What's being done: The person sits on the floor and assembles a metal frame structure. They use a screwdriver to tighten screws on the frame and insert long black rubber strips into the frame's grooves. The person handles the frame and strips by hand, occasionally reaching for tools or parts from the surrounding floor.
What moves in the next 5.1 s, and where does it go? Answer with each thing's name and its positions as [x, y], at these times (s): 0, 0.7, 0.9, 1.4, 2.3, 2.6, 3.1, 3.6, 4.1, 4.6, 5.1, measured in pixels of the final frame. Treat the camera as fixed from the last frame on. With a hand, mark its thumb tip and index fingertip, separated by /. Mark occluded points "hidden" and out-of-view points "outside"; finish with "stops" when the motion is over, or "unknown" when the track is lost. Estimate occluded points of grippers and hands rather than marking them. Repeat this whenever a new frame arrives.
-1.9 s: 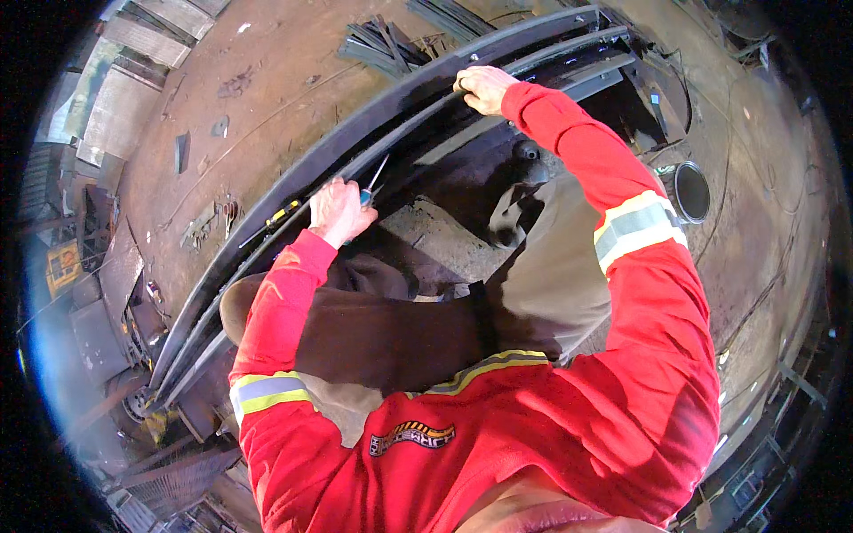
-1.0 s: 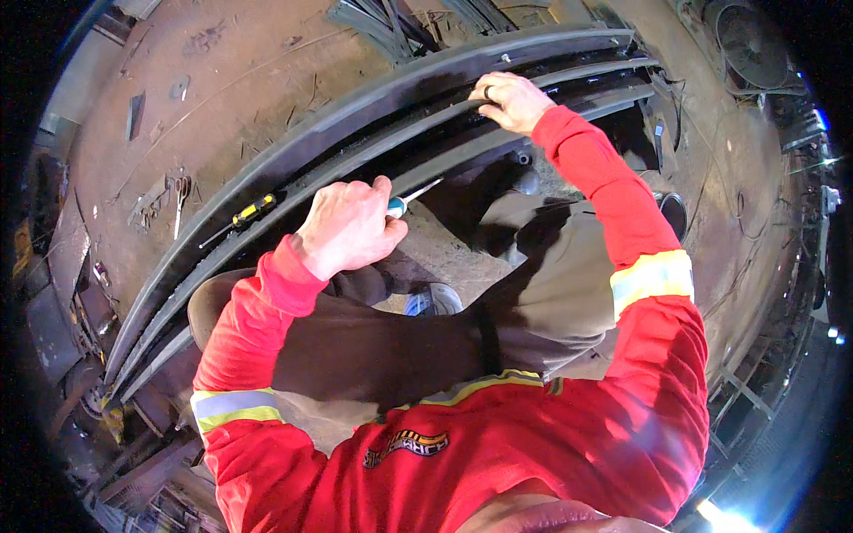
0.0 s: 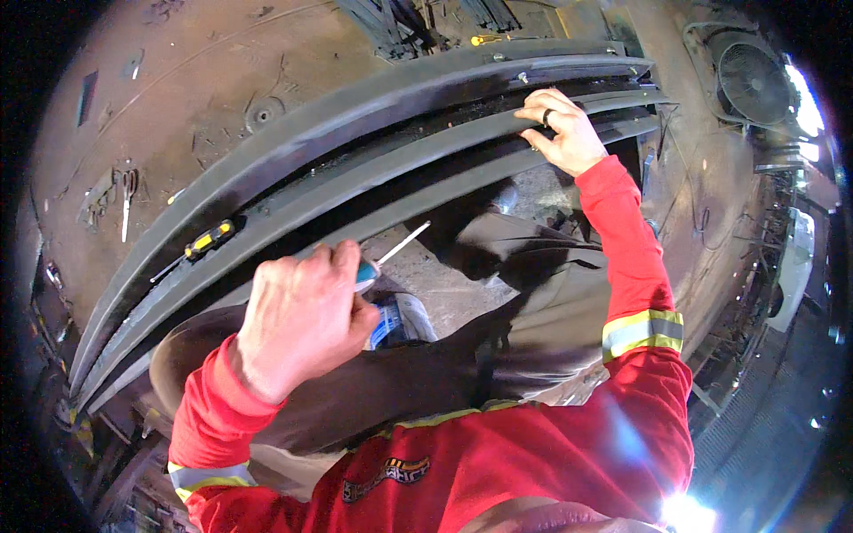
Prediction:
blue-handled screwdriver: [372, 269] [354, 259] [364, 260] [386, 251] [357, 238] [323, 132] [416, 81] [421, 77] [436, 73] [459, 95] [462, 105]
left hand: [353, 299]/[339, 270] [329, 290]/[319, 265] [337, 285]/[328, 264] [365, 269]/[348, 254] [328, 266]/[316, 243] [285, 141]/[294, 116] [417, 85]/[399, 58] [422, 80]/[404, 57] [429, 71]/[423, 45] [462, 86]/[449, 48] [462, 90]/[453, 55]
right hand: [526, 133]/[521, 115] [536, 133]/[528, 113] [530, 130]/[523, 113] [487, 137]/[486, 120] [480, 142]/[475, 126] [481, 148]/[480, 130] [494, 149]/[482, 132] [490, 152]/[485, 129] stops

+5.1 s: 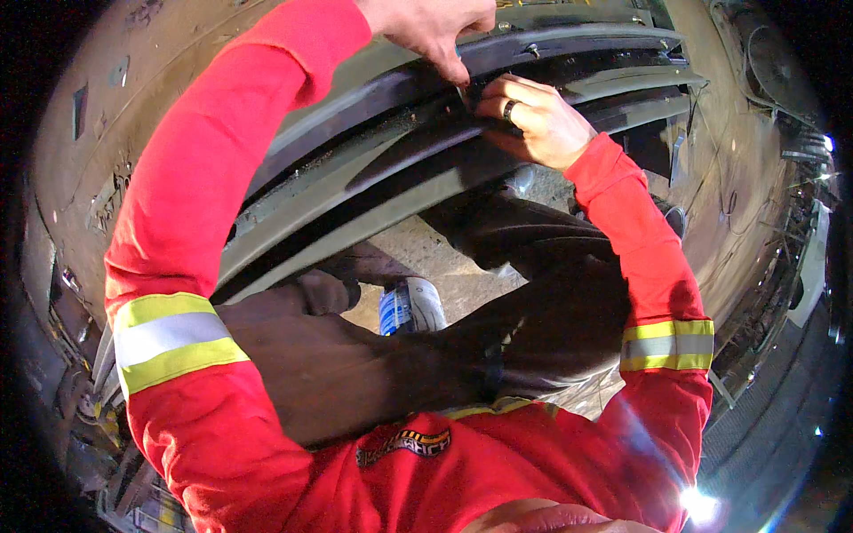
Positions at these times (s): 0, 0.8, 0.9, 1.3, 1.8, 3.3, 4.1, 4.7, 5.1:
blue-handled screwdriver: [460, 88] [459, 93] [452, 83] [456, 87] hidden outside [160, 116] [194, 191] [185, 190]
left hand: [458, 71]/[446, 29] [459, 79]/[435, 28] [457, 77]/[430, 26] [459, 75]/[446, 22] [445, 87]/[437, 34] [450, 94]/[443, 74] [175, 118]/[172, 101] [197, 196]/[194, 187] [191, 196]/[191, 183]
right hand: [493, 135]/[489, 114] [487, 119]/[475, 108] [487, 116]/[478, 107] [466, 103]/[464, 102] [463, 101]/[461, 98] [451, 126]/[451, 126] [490, 133]/[507, 127] [331, 215]/[319, 201] [339, 195]/[326, 185]

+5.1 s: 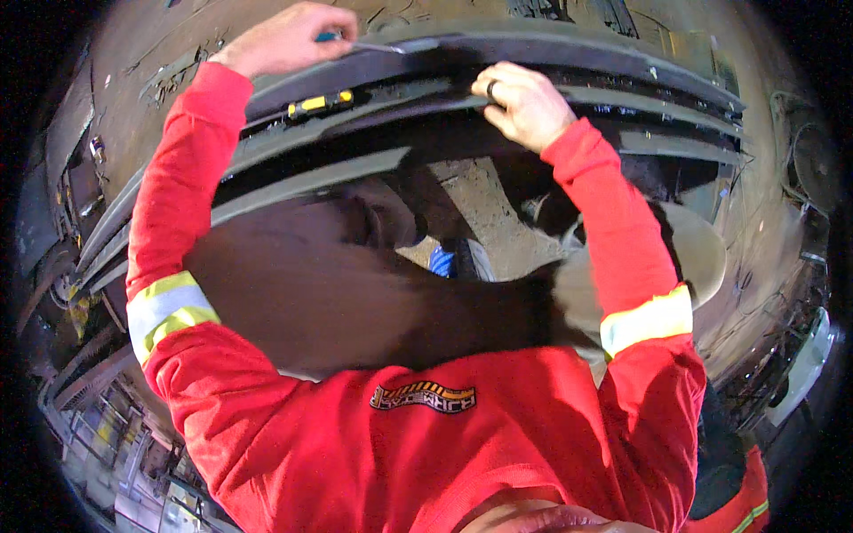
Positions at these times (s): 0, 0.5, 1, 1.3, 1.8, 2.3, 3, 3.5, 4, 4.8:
blue-handled screwdriver: [339, 39] [234, 50] [233, 86] [274, 80] [271, 62] [266, 62] [284, 78] [316, 84] [335, 71] [372, 88]
left hand: [345, 46]/[346, 37] [239, 56]/[238, 50] [246, 86]/[243, 78] [284, 83]/[282, 72] [279, 65]/[274, 58] [274, 63]/[270, 56] [288, 83]/[288, 74] [319, 85]/[304, 80] [349, 81]/[330, 63] [371, 74]/[367, 53]
right hand: [487, 106]/[482, 93] [532, 88]/[530, 73] [437, 97]/[432, 79] [394, 103]/[395, 97] [386, 113]/[382, 99] [385, 114]/[383, 100] [406, 107]/[402, 96] [411, 118]/[398, 103] [414, 130]/[398, 109] [413, 126]/[410, 114]

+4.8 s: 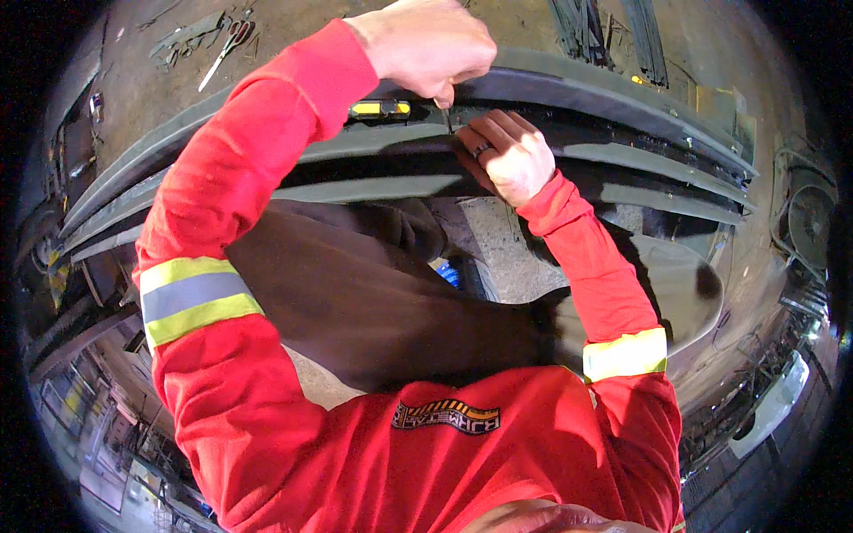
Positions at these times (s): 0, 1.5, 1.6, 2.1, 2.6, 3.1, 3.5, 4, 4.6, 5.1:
blue-handled screwdriver: [444, 109] [442, 101] [440, 101] [426, 36] [441, 35] [453, 87] [432, 59] [454, 68] [443, 62] [452, 60]
left hand: [446, 93]/[446, 69] [439, 104]/[443, 74] [438, 104]/[441, 75] [453, 90]/[451, 78] [456, 72]/[452, 60] [455, 89]/[469, 56] [464, 43]/[444, 11] [473, 78]/[465, 33] [461, 78]/[435, 62] [480, 45]/[468, 54]
right hand: [469, 155]/[469, 141] [467, 157]/[467, 146] [465, 156]/[464, 144] [442, 140]/[445, 135] [449, 133]/[444, 122] [457, 134]/[451, 121] [457, 129]/[459, 122] [457, 132]/[464, 118] [451, 132]/[464, 119] [452, 131]/[453, 108]

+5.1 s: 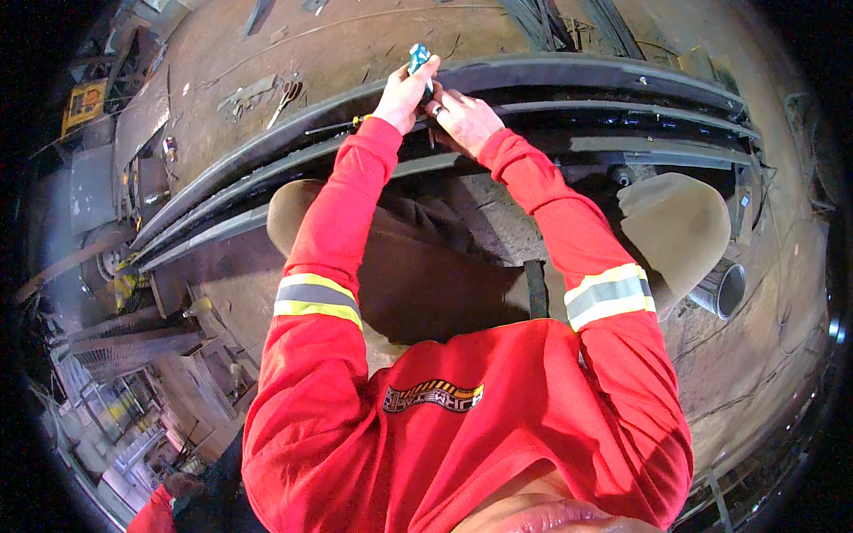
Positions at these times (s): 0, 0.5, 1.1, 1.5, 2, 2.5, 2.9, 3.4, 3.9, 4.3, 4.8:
blue-handled screwdriver: [424, 77] [426, 98] [413, 73] [361, 36] [338, 91] [338, 112] [315, 125] [352, 128] [343, 132] stops
long black rubber strip: hidden hidden hidden hidden hidden hidden hidden hidden [606, 21] [607, 18] outside
long black rubber strip: hidden hidden hidden hidden hidden hidden hidden hidden [610, 20] [612, 18] outside
left hand: [434, 60]/[434, 71] [420, 43]/[432, 73] [417, 33]/[421, 68] outside [280, 69]/[321, 65] [311, 95]/[323, 98] [315, 126]/[319, 105] [425, 117]/[423, 113] [419, 133]/[418, 129] [419, 136]/[418, 131] [404, 51]/[408, 51]
right hand: [438, 128]/[431, 109] [442, 139]/[442, 115] [434, 144]/[435, 119] [428, 137]/[434, 119] [389, 133]/[398, 143] [358, 128]/[375, 131] outside [632, 25]/[640, 30] [607, 37]/[612, 38] [614, 29]/[615, 30] outside

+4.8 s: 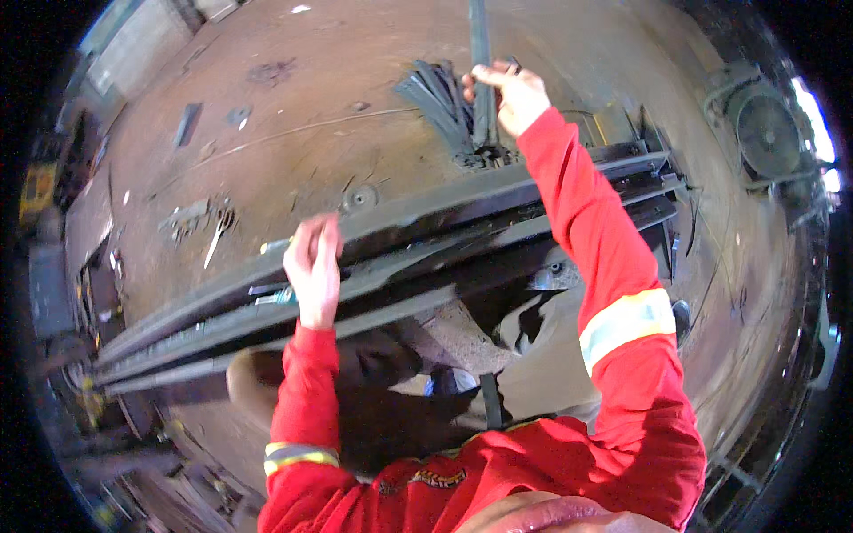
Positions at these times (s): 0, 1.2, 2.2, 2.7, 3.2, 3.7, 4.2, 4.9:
long black rubber strip: [480, 60] [295, 226] [302, 240] [310, 248] [310, 248] [265, 240] [243, 250] [285, 269]
long black rubber strip: [485, 67] [446, 191] hidden hidden hidden hidden hidden hidden
open metal can: [680, 320] [680, 320] [664, 330] [661, 341] [578, 374] [587, 368] stops
left hand: [332, 227]/[335, 222] [294, 215]/[292, 203] [308, 221]/[310, 210] [315, 230]/[314, 224] [315, 227]/[313, 227] [267, 232]/[268, 231] [251, 270]/[242, 256] [280, 289]/[271, 289]
right hand: [478, 71]/[483, 68] [437, 187]/[439, 193] [644, 349]/[666, 341] [647, 343]/[648, 339] [534, 380]/[538, 375] [545, 343]/[548, 340] [547, 344]/[551, 341] [542, 336]/[545, 332]

